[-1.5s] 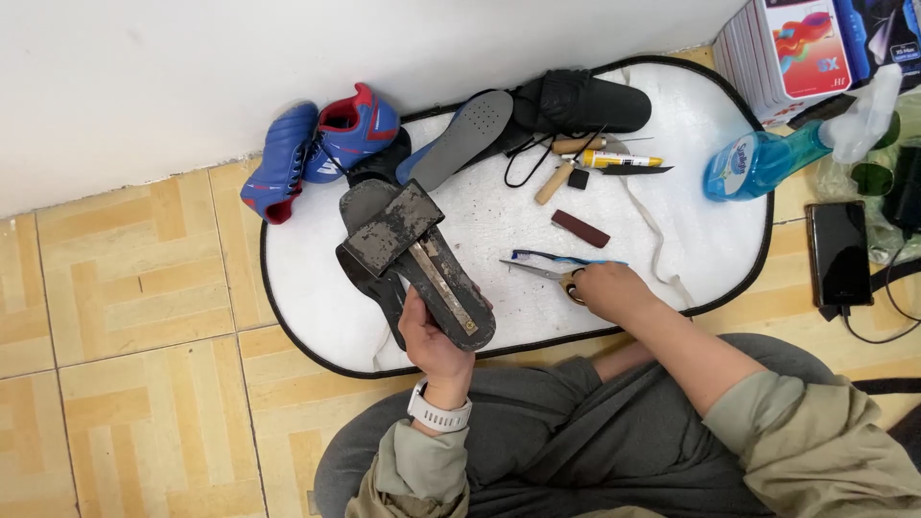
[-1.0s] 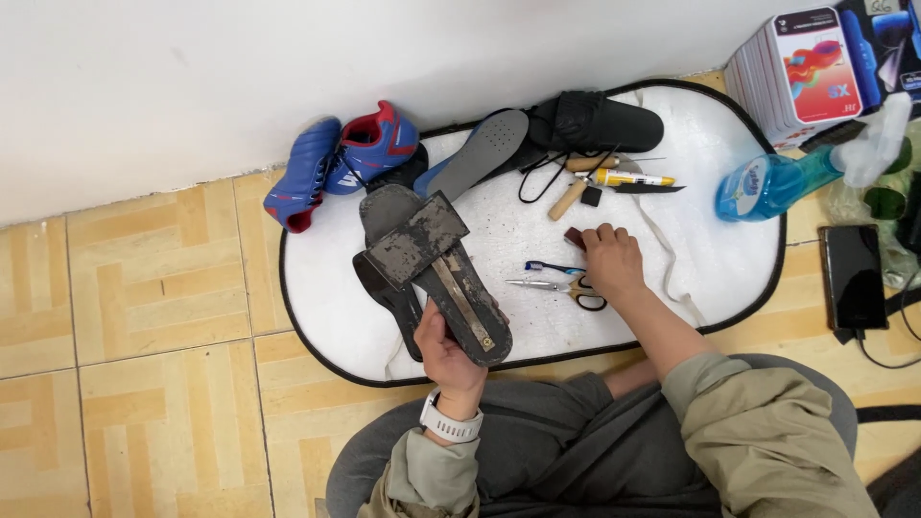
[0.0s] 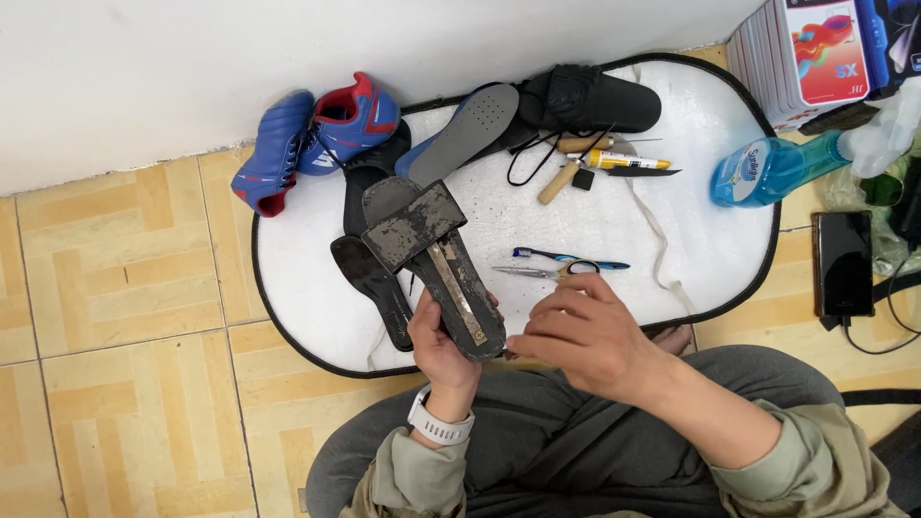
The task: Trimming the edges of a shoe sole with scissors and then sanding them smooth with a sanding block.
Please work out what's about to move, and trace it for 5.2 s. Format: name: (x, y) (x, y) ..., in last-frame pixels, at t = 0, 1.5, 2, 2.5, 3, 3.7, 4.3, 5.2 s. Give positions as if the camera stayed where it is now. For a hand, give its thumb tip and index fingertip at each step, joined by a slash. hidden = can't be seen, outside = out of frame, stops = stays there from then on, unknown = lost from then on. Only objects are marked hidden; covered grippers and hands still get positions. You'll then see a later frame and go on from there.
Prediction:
worn black slide sandal: (432, 265) (437, 262) (442, 264) (460, 264) (462, 259) (467, 261) (484, 266) (477, 267)
reddish-brown sanding block: (530, 334) (537, 318) (535, 301) (530, 335) (547, 329) (531, 344) (535, 341) (540, 326)
left hand: (432, 309)/(450, 269) (443, 310)/(449, 275) (444, 309)/(452, 273) (456, 302)/(462, 268) (457, 302)/(467, 268) (462, 306)/(472, 272) (471, 304)/(483, 273) (470, 304)/(486, 273)
right hand: (522, 342)/(509, 344) (529, 356)/(514, 347) (517, 319)/(515, 319) (525, 377)/(513, 366) (545, 375)/(527, 360) (519, 387)/(508, 378) (515, 382)/(513, 375) (526, 353)/(520, 348)

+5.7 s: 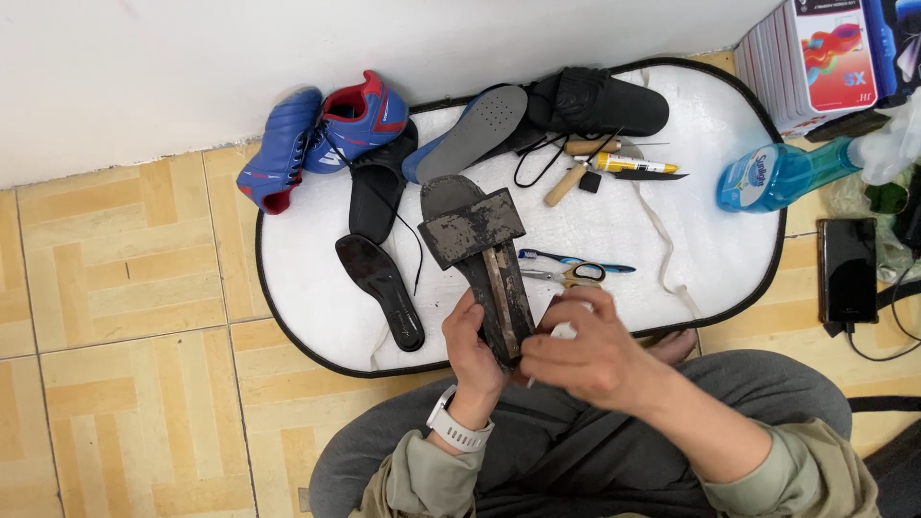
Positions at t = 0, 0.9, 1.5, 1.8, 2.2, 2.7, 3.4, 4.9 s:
worn black slide sandal: (479, 268) (476, 267) (471, 266) (470, 265) (473, 267) (469, 269) (459, 263) (461, 267)
reddish-brown sanding block: (538, 342) (548, 321) (551, 318) (551, 318) (536, 364) (563, 300) (538, 342) (546, 323)
left hand: (472, 309)/(485, 278) (473, 310)/(485, 276) (470, 309)/(482, 276) (469, 309)/(481, 277) (467, 305)/(478, 273) (465, 306)/(470, 273) (456, 303)/(461, 269) (465, 305)/(468, 272)
right hand: (533, 373)/(514, 363) (536, 344)/(532, 339) (545, 339)/(536, 333) (553, 343)/(536, 336) (535, 385)/(517, 380) (526, 387)/(513, 376) (524, 356)/(519, 359) (538, 343)/(530, 337)

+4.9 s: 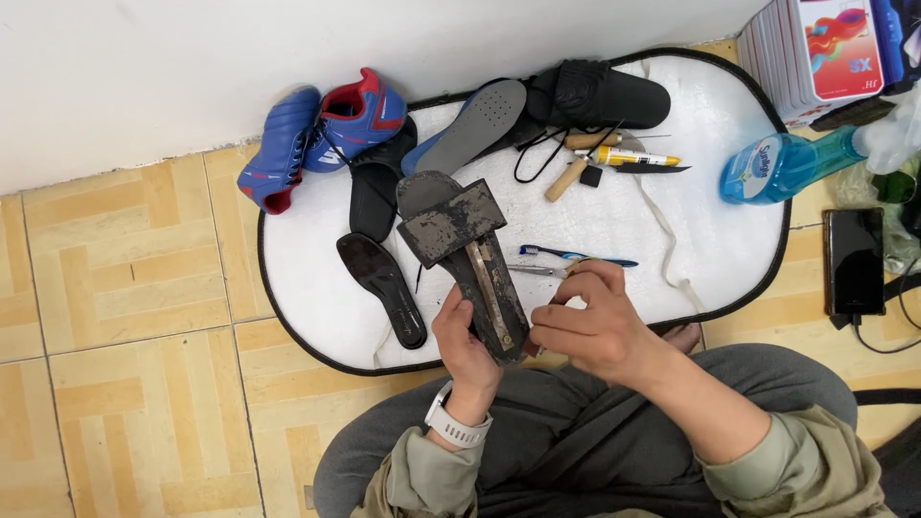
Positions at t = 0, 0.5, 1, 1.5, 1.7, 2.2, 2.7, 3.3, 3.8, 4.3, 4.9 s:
worn black slide sandal: (462, 265) (468, 264) (470, 266) (466, 269) (464, 268) (493, 273) (512, 277) (513, 280) (514, 279) (523, 285) (517, 280)
reddish-brown sanding block: (545, 321) (532, 357) (534, 362) (545, 332) (543, 331) (543, 322) (529, 375) (539, 357) (554, 299) (546, 350) (534, 356)
left hand: (466, 303)/(469, 269) (466, 304)/(470, 272) (465, 304)/(473, 272) (460, 305)/(466, 272) (458, 304)/(465, 269) (474, 297)/(485, 269) (488, 298)/(500, 276) (489, 296)/(501, 274) (492, 294)/(512, 271) (492, 299)/(510, 277) (488, 301)/(502, 281)
right hand: (537, 341)/(530, 335) (516, 383)/(506, 371) (521, 393)/(512, 380) (528, 356)/(526, 346) (525, 351)/(524, 346) (535, 335)/(522, 340) (517, 393)/(506, 391) (525, 381)/(520, 377) (548, 297)/(541, 307) (538, 384)/(523, 369) (518, 391)/(517, 386)

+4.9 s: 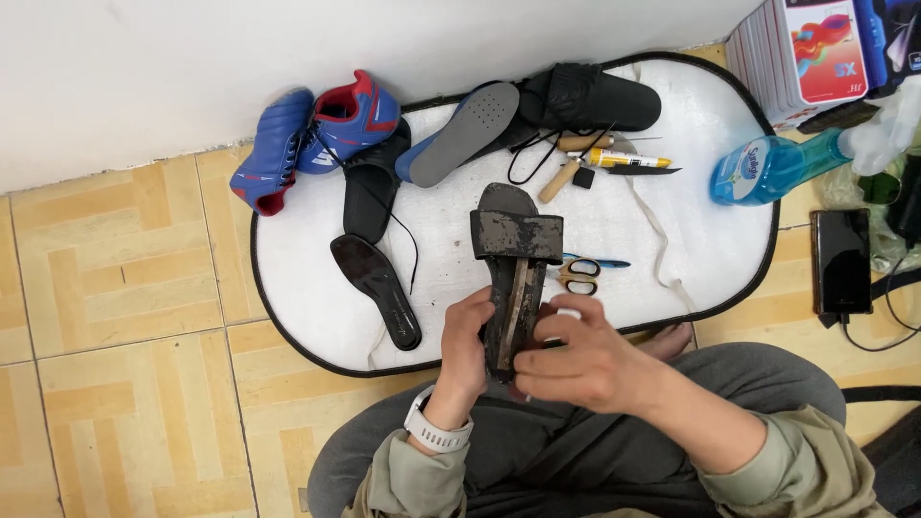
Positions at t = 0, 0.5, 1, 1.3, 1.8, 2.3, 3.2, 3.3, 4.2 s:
worn black slide sandal: (512, 279) (513, 280) (507, 277) (502, 273) (471, 272) (438, 270) (414, 275) (413, 277) (426, 276)
reddish-brown sanding block: (531, 355) (545, 321) (540, 345) (537, 345) (526, 368) (534, 339) (546, 339) (548, 340) (537, 330)
left hand: (484, 300)/(498, 281) (484, 302)/(503, 279) (479, 299)/(498, 276) (476, 298)/(489, 272) (455, 299)/(465, 267) (446, 321)/(450, 286) (432, 328)/(430, 288) (433, 329)/(439, 287) (432, 327)/(440, 289)
right hand: (515, 390)/(513, 385) (531, 351)/(525, 342) (529, 366)/(520, 359) (547, 379)/(517, 364) (525, 400)/(507, 389) (531, 368)/(523, 358) (548, 354)/(523, 356) (554, 361)/(521, 356) (523, 347)/(517, 347)

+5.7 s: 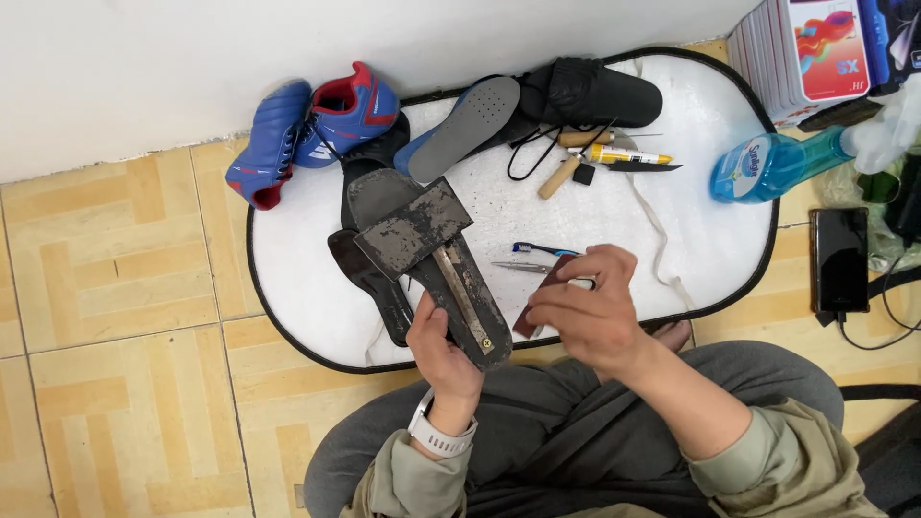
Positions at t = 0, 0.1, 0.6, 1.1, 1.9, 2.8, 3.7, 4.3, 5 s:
worn black slide sandal: (427, 266) (427, 269) (429, 269) (440, 268) (430, 267) (436, 264) (438, 264) (437, 266) (453, 265)
reddish-brown sanding block: (544, 298) (531, 320) (532, 326) (518, 363) (532, 329) (525, 342) (535, 322) (533, 319) (526, 361)
left hand: (429, 312)/(436, 277) (429, 313)/(438, 279) (435, 319)/(441, 286) (439, 314)/(442, 278) (430, 313)/(435, 277) (439, 314)/(444, 277) (444, 317)/(449, 284) (447, 321)/(471, 315) (447, 309)/(456, 275)
right hand: (541, 314)/(525, 322) (528, 338)/(513, 342) (523, 360)/(507, 350) (527, 411)/(496, 397) (526, 371)/(509, 356) (511, 376)/(503, 367) (539, 360)/(514, 337) (530, 335)/(523, 332) (518, 395)/(506, 385)

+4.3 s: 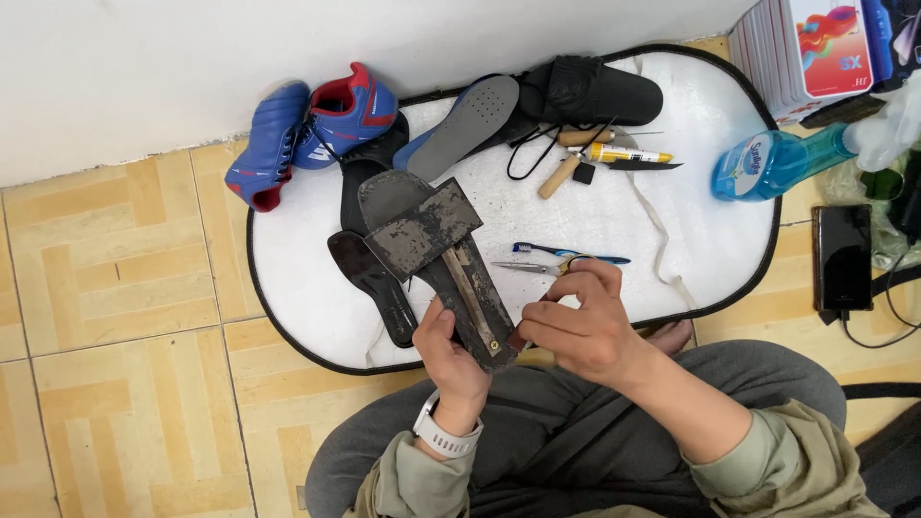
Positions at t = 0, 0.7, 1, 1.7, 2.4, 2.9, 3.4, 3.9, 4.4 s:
worn black slide sandal: (436, 266) (453, 265) (460, 269) (494, 277) (515, 285) (519, 283) (512, 280) (509, 279) (503, 277)
reddish-brown sanding block: (532, 319) (525, 362) (523, 375) (539, 317) (537, 348) (549, 311) (547, 319) (554, 295) (530, 325)
left hand: (446, 322)/(470, 315) (446, 309)/(455, 276) (451, 311)/(482, 284) (472, 298)/(488, 274) (484, 300)/(499, 281) (488, 296)/(510, 277) (484, 295)/(498, 274) stops
right hand: (529, 335)/(522, 332) (517, 395)/(506, 385) (507, 385)/(513, 386) (535, 337)/(526, 335) (522, 369)/(516, 365) (539, 342)/(533, 334) (531, 344)/(522, 348) (533, 342)/(529, 342) (509, 388)/(513, 387)

